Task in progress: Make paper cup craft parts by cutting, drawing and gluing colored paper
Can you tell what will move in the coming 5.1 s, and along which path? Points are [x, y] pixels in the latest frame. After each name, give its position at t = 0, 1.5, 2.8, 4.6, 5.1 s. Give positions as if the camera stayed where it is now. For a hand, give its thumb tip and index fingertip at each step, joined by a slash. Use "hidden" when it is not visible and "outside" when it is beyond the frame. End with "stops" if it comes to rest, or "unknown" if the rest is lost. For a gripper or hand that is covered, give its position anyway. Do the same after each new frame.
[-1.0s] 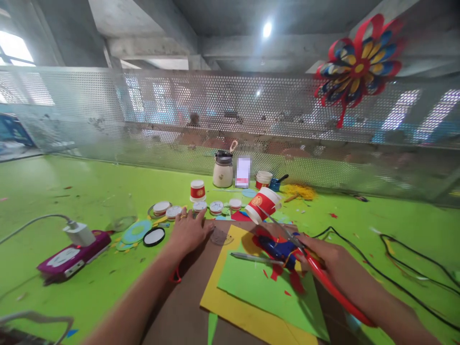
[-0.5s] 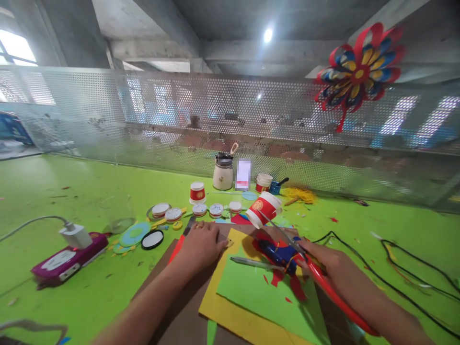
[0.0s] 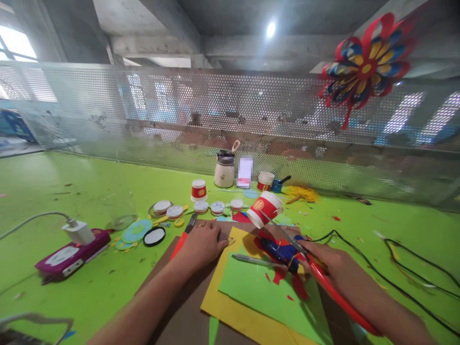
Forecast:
red and white paper cup: [265, 209] [264, 211] [261, 215] [260, 217] [259, 219]
left hand: [228, 241]/[222, 231] [225, 239]/[221, 232] [226, 237]/[221, 232] [234, 245]/[230, 243] [230, 241]/[230, 244]
right hand: [312, 261]/[292, 245] [309, 264]/[291, 248] [305, 268]/[289, 252] [308, 273]/[287, 254] [304, 273]/[287, 258]

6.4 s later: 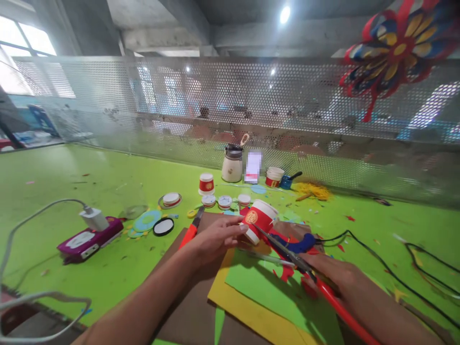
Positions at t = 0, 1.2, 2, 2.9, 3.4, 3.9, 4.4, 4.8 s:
left hand: [249, 229]/[259, 227] [251, 228]/[259, 219] [250, 226]/[257, 219] [252, 225]/[257, 212] [253, 226]/[259, 214] [253, 227]/[259, 212] stops

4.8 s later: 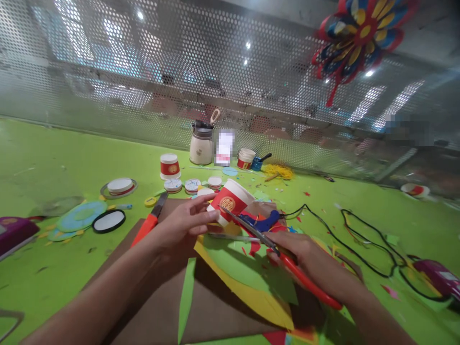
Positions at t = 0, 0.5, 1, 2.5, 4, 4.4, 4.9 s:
left hand: [221, 213]/[224, 197] [218, 211]/[226, 201] [217, 211]/[224, 202] [212, 207]/[217, 197] [217, 209]/[223, 195] [219, 211]/[226, 196] [214, 207]/[222, 199]
right hand: [270, 254]/[253, 241] [273, 254]/[256, 240] [271, 259]/[255, 242] [279, 261]/[260, 239] stops

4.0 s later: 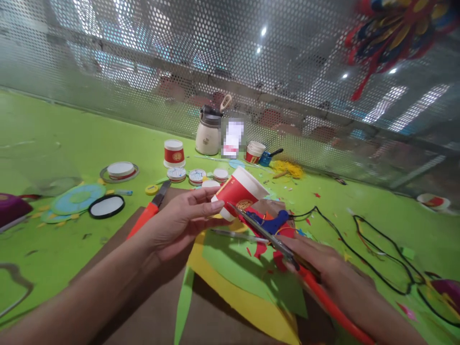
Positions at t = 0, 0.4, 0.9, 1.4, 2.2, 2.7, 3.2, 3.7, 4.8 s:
right hand: [293, 267]/[269, 243] [289, 268]/[269, 242] [290, 269]/[269, 243] [286, 264]/[268, 238] [288, 268]/[267, 242] [292, 267]/[269, 241] [287, 269]/[267, 243] [285, 267]/[265, 244] [280, 267]/[264, 248]

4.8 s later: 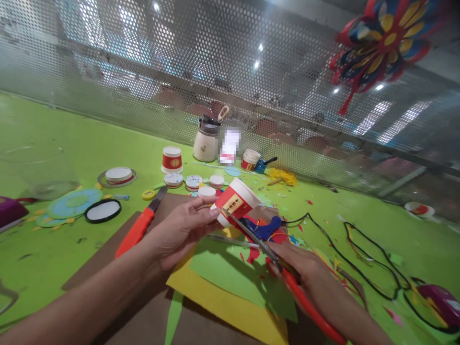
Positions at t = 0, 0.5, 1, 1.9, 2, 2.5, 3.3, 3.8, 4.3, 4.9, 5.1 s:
right hand: [271, 270]/[257, 252] [273, 273]/[254, 250] [272, 272]/[256, 251] [270, 270]/[256, 251] [269, 270]/[256, 252] [268, 271]/[255, 253] [270, 278]/[255, 260] [266, 271]/[254, 252] [269, 271]/[255, 249] [264, 271]/[251, 261] [262, 270]/[251, 263]

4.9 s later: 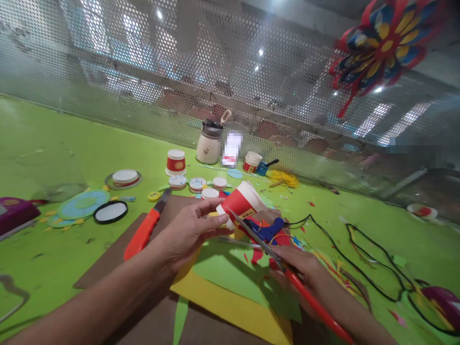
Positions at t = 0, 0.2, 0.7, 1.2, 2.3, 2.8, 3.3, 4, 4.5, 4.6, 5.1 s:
left hand: [233, 216]/[236, 202] [233, 215]/[236, 202] [227, 209]/[231, 199] [231, 212]/[233, 198] [235, 218]/[230, 202] [232, 218]/[226, 201] [234, 219]/[227, 201] [234, 218]/[228, 201] [233, 213]/[232, 203] [233, 213]/[232, 202] [235, 218]/[233, 207]
right hand: [269, 271]/[256, 261] [267, 269]/[256, 263] [271, 271]/[257, 255] [271, 271]/[257, 255] [268, 270]/[255, 259] [267, 268]/[254, 257] [268, 267]/[256, 250] stops

